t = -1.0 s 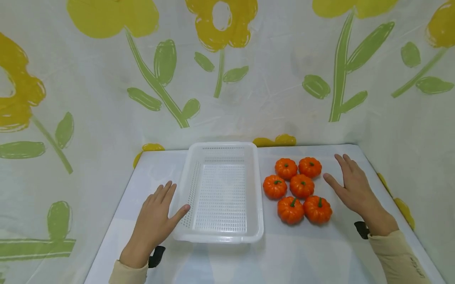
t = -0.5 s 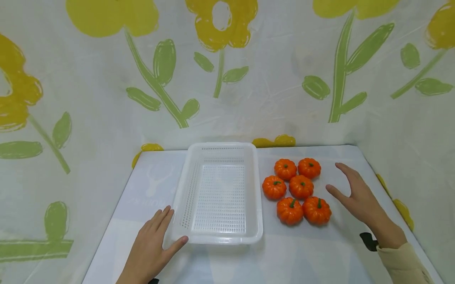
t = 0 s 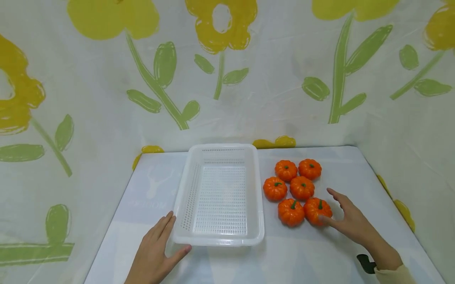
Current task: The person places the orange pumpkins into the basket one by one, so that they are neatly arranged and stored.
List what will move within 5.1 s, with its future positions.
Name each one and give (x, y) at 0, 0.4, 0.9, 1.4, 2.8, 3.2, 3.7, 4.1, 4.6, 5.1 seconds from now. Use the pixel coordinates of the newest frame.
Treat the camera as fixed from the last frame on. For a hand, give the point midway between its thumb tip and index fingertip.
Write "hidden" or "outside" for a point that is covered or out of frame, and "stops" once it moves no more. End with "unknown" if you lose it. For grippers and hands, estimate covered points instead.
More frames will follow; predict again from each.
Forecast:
small orange pumpkin: (318, 211) (318, 211) (318, 210) (323, 189) (212, 159) (201, 181) (200, 211) (201, 218) stops
right hand: (322, 203) (316, 212) (317, 211) (323, 188) (211, 161) (200, 182) (198, 214) (198, 220) (198, 219) (198, 207)

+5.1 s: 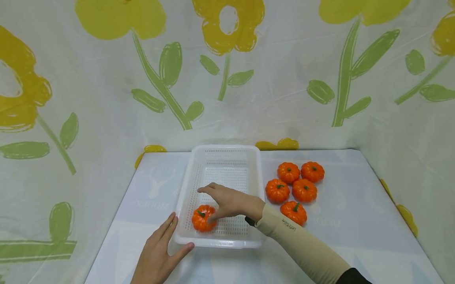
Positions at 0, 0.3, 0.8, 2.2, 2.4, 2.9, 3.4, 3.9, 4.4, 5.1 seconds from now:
small orange pumpkin: (294, 213) (294, 213) (294, 213) (294, 213) (294, 213) (294, 213) (291, 215) (290, 214) (291, 212) (289, 204)
right hand: (200, 207) (207, 200) (228, 193) (296, 205) (296, 209) (292, 214) (291, 215) (291, 215) (293, 214) (292, 207)

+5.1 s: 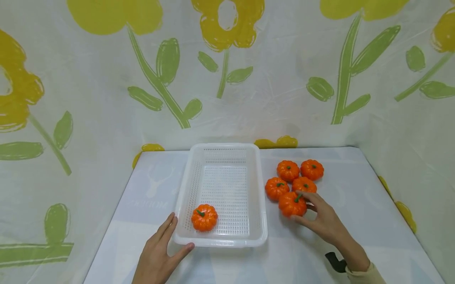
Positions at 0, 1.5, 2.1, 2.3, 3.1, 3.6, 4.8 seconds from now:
small orange pumpkin: (292, 204) (274, 186) (254, 180) (248, 179) (232, 184) (229, 203) (231, 219)
right hand: (292, 206) (273, 187) (253, 181) (247, 180) (229, 185) (225, 206) (227, 222)

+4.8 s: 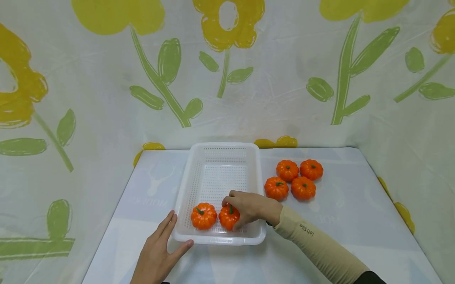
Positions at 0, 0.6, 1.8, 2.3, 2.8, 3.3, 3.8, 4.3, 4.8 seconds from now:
right hand: (226, 220) (223, 215) (263, 175) (291, 177) (303, 185) (303, 187) (303, 189) (303, 188) (307, 184)

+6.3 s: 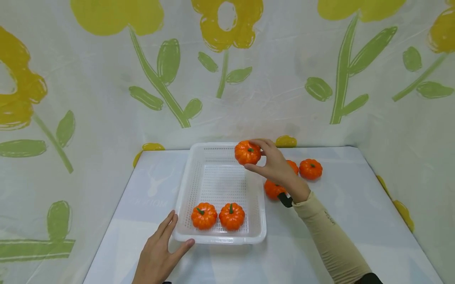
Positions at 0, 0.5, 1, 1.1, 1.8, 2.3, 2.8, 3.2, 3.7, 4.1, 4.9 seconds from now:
small orange pumpkin: (247, 153) (226, 154) (215, 162) (214, 164) (212, 178) (208, 187) stops
right hand: (245, 154) (223, 155) (211, 163) (211, 164) (208, 180) (205, 188) (203, 191) (204, 192) (204, 183) (213, 172) (252, 166)

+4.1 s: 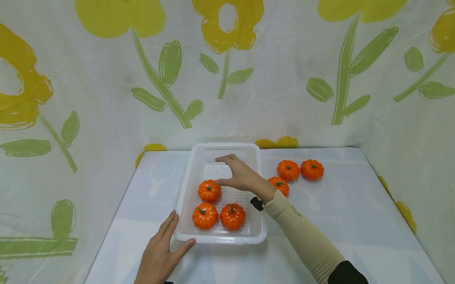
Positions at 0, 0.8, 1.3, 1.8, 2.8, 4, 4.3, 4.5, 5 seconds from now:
right hand: (214, 172) (252, 166) (273, 172) (280, 180) (278, 188) (278, 188) (278, 187) (278, 186) (279, 182)

